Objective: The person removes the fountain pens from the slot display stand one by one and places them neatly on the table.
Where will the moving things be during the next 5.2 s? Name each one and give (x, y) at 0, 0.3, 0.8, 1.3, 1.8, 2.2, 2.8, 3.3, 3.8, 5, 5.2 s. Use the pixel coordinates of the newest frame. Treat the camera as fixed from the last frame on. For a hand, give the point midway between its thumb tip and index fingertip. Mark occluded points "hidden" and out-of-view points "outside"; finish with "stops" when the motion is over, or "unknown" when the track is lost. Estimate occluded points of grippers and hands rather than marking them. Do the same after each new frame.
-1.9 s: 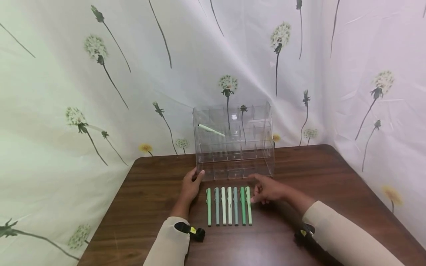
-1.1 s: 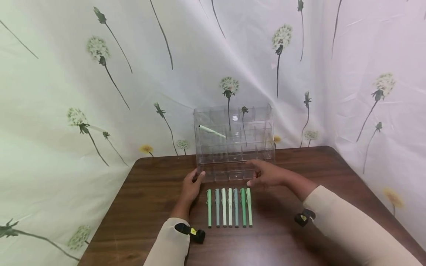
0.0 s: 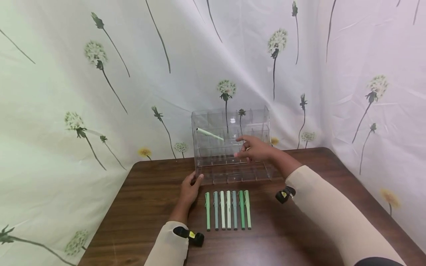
pale mint green fountain pen: (210, 134) (210, 134) (210, 134) (210, 134) (210, 134) (210, 134) (210, 134) (209, 133) (209, 133) (215, 116) (217, 115)
right hand: (226, 147) (223, 140) (218, 133) (212, 129) (207, 131) (204, 131) (199, 133) (197, 133) (197, 133) (204, 115) (206, 114)

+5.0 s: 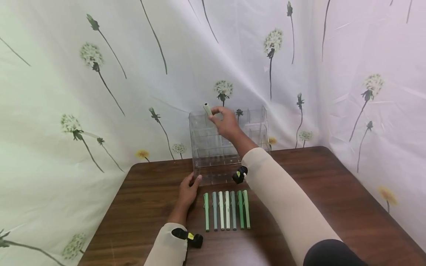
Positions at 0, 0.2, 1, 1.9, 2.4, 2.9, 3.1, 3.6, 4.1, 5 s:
pale mint green fountain pen: (212, 117) (214, 116) (230, 134) (238, 163) (244, 173) (251, 183) (252, 186) (256, 196) (257, 202) (255, 205)
right hand: (201, 115) (204, 114) (219, 131) (228, 147) (232, 156) (237, 168) (239, 172) (242, 182) (243, 189) (241, 192)

